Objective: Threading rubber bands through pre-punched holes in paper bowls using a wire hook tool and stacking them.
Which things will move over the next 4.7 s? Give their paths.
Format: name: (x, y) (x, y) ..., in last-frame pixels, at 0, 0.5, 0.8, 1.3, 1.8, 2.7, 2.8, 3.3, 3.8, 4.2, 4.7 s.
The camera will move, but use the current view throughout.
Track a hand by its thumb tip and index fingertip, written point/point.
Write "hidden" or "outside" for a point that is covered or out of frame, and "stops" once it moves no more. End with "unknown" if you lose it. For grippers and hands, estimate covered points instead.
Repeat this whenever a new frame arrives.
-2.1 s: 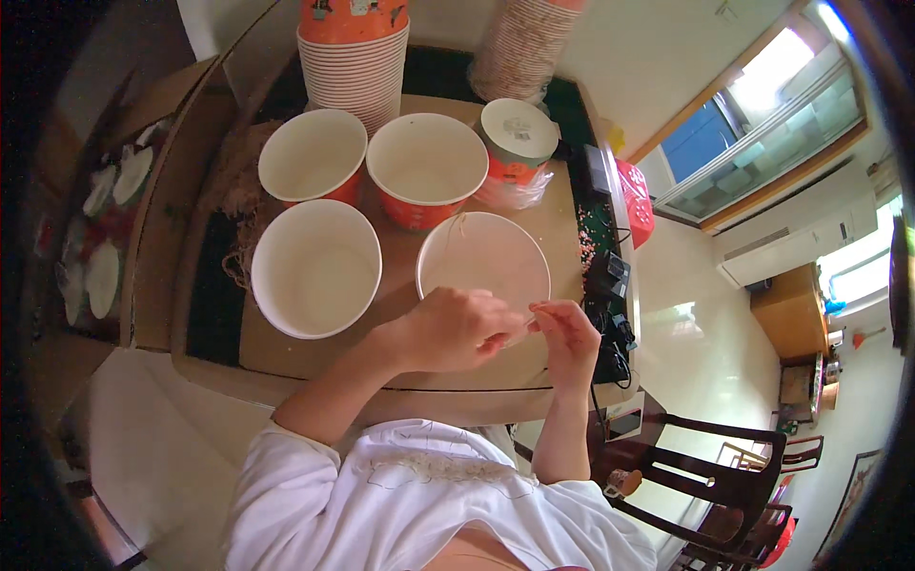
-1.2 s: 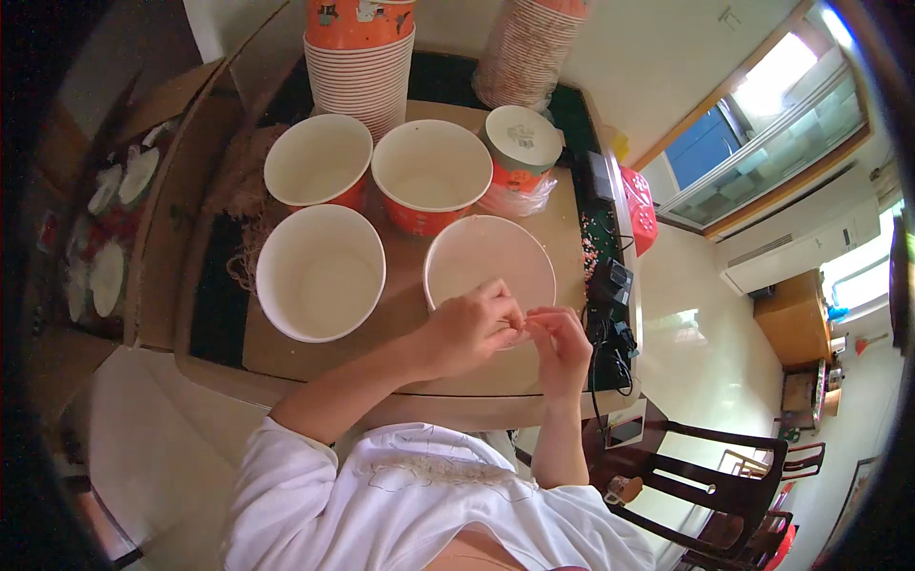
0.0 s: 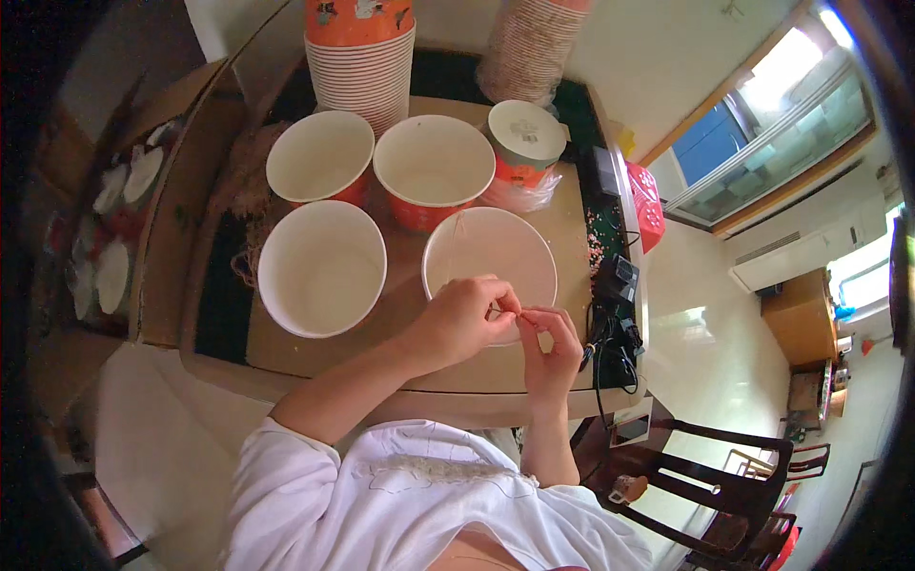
orange paper bowl with green base: (490, 260) (490, 260) (490, 260) (490, 260) (490, 260) (487, 263) (480, 264) (468, 256) (465, 270) (600, 305) (585, 130)
piece of tan twine: (460, 250) (457, 256) (456, 255) (462, 254) (463, 252) (459, 256) (457, 256) (443, 241) hidden hidden hidden
left hand: (510, 315)/(510, 310) (511, 315)/(516, 307) (509, 311)/(514, 305) (510, 307)/(508, 301) (510, 302)/(508, 293) (517, 311)/(521, 303) (524, 311)/(522, 307) (508, 283)/(510, 278) (545, 311)/(544, 305) (519, 209)/(524, 193) (555, 218)/(556, 209)
right hand: (522, 322)/(526, 316) (522, 322)/(527, 317) (520, 321)/(527, 315) (520, 321)/(525, 316) (519, 322)/(523, 321) (534, 318)/(537, 312) (535, 320)/(537, 316) (531, 341)/(532, 335) (541, 351)/(537, 325) (694, 258)/(670, 237) (632, 152)/(615, 137)

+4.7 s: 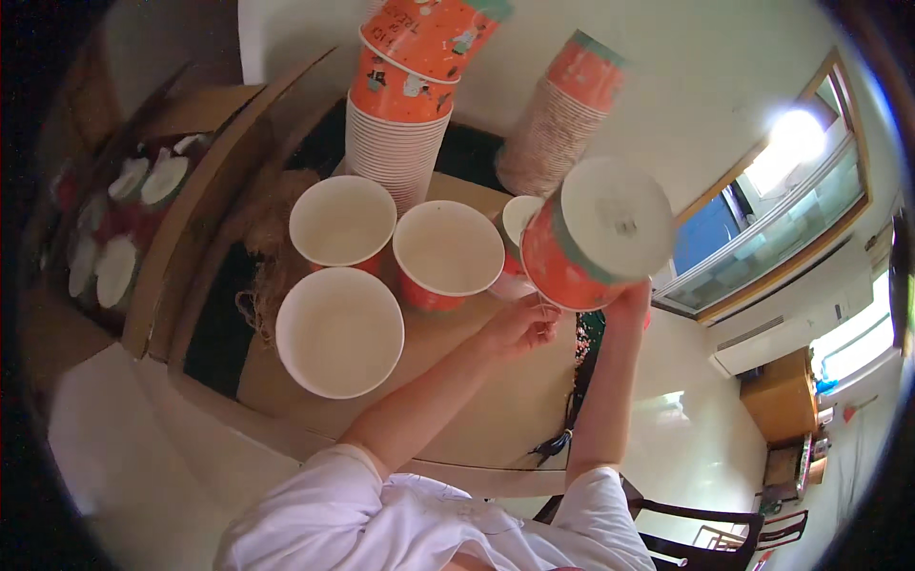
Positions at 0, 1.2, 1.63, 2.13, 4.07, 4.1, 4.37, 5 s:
orange paper bowl with green base: (593, 236) (590, 213) (578, 228) (538, 216) (545, 228) stops
orange paper bowl with green base: (340, 333) (340, 333) (340, 333) (340, 333) (347, 335) (354, 336) (420, 340) (444, 351)
left hand: (553, 314)/(556, 305) (522, 229)/(545, 227) (513, 268)/(521, 280) (519, 280)/(523, 291) outside outside (295, 481)/(320, 468) (279, 399)/(298, 402)
right hand: (632, 257)/(619, 242) (609, 233)/(598, 217) (598, 238)/(588, 220) (570, 214)/(555, 213) (403, 389)/(393, 374) (407, 390)/(396, 375) (483, 354)/(479, 343) (560, 257)/(564, 253)

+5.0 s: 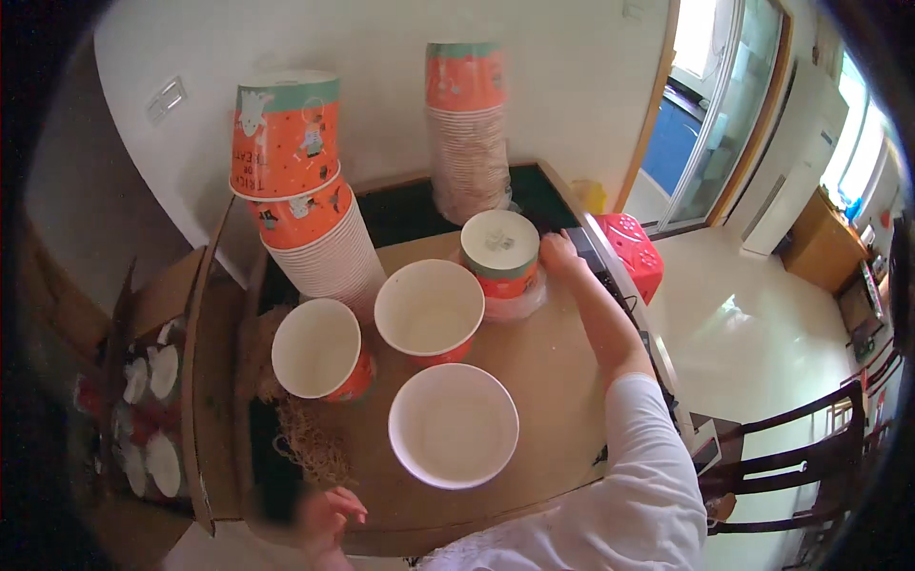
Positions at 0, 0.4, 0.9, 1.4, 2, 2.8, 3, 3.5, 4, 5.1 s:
piece of tan twine: hidden hidden hidden hidden (231, 425) (419, 493) (433, 488) (440, 504) (445, 508) (560, 440)
left hand: (335, 516)/(354, 511) (352, 494)/(360, 490) (332, 484)/(327, 480) (317, 394)/(313, 383) (195, 395)/(190, 384) (393, 493)/(379, 487) (376, 488)/(359, 469) (423, 503)/(419, 493) (439, 503)/(436, 509) (479, 470)/(479, 454)
right hand: (541, 256)/(543, 250) (606, 221)/(596, 209) (553, 403)/(545, 399) (535, 442)/(531, 436) (517, 462)/(508, 459) (437, 496)/(436, 490) (448, 493)/(453, 491) (455, 505)/(458, 499) (460, 511)/(457, 505) (545, 448)/(552, 445)

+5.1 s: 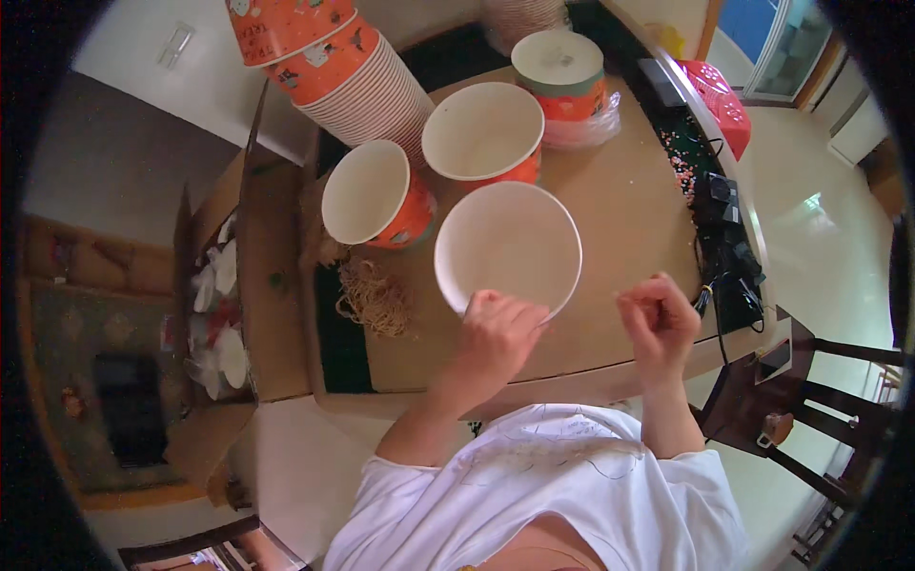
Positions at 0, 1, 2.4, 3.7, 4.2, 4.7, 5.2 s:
orange paper bowl with green base: (508, 251) (501, 302) (487, 261) (477, 270) (481, 271) (471, 270) (481, 283)
piece of tan twine: (636, 293) (585, 303) (540, 353) (536, 355) (534, 355) (534, 353) (503, 370)
left hand: (542, 323)/(542, 303) (505, 333)/(499, 307) (526, 311)/(525, 288) (520, 315)/(524, 284) (526, 315)/(535, 292) (519, 286)/(517, 289) (535, 287)/(538, 288)
right hand: (618, 302)/(626, 299) (540, 343)/(550, 337) (552, 307)/(560, 300) (543, 298)/(543, 292) (547, 301)/(549, 295) (561, 316)/(561, 306) (521, 333)/(510, 319)

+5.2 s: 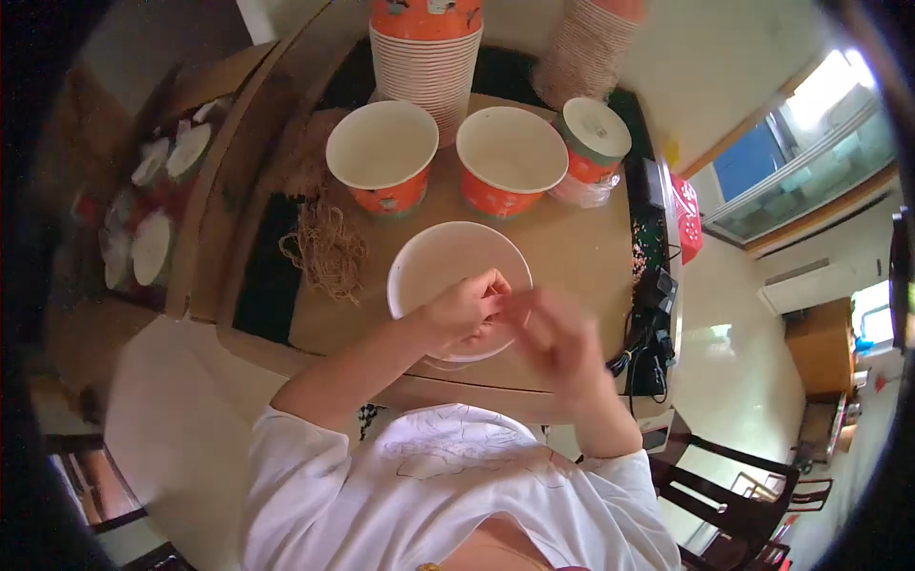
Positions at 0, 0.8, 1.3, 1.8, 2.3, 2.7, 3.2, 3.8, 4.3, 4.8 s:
orange paper bowl with green base: (457, 278) (469, 260) stops
piece of tan twine: (446, 365) (533, 288) (542, 287) (457, 346) (458, 354) (460, 356) (461, 356) (512, 309) stops
left hand: (505, 301)/(506, 303) (522, 310)/(518, 301) (536, 305)/(526, 300) (522, 289)/(525, 300) (516, 285)/(522, 294) (517, 302)/(520, 302) (513, 304)/(519, 303) (508, 292)/(508, 293) (508, 292)/(510, 287) (505, 286)/(503, 283)
right hand: (503, 334)/(500, 318) (538, 288)/(533, 278) (543, 286)/(537, 275) (529, 303)/(531, 301) (529, 304)/(530, 291) (546, 312)/(548, 296) (524, 314)/(529, 313) (516, 315)/(524, 308) (522, 310)/(526, 308) (519, 313)/(523, 314)

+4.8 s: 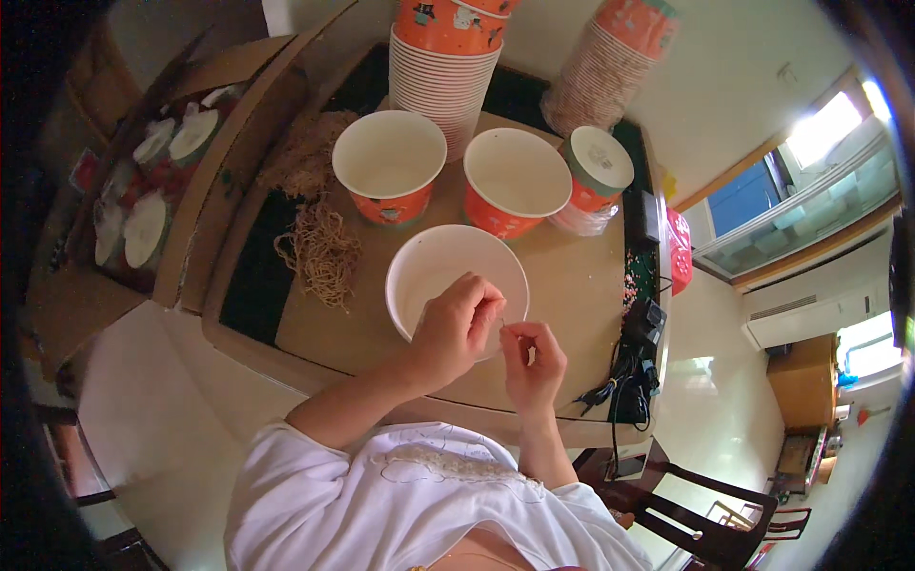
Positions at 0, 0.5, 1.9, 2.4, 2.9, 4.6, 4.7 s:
orange paper bowl with green base: (456, 277) (456, 277) (462, 280) (475, 277) (511, 306) (501, 300) (500, 305)
piece of tan twine: (502, 324) (502, 319) (533, 350) (512, 346) (493, 342) (546, 358) (546, 360)
left hand: (495, 306)/(493, 302) (505, 320)/(500, 314) (522, 343)/(521, 336) (507, 327)/(507, 316) (485, 367)/(493, 330) (443, 314)/(435, 308) (441, 316)/(433, 310)
right hand: (505, 332)/(510, 334) (514, 323)/(515, 320) (494, 360)/(497, 352) (523, 341)/(530, 325) (493, 354)/(493, 348) (653, 346)/(639, 350) (650, 347)/(637, 351)

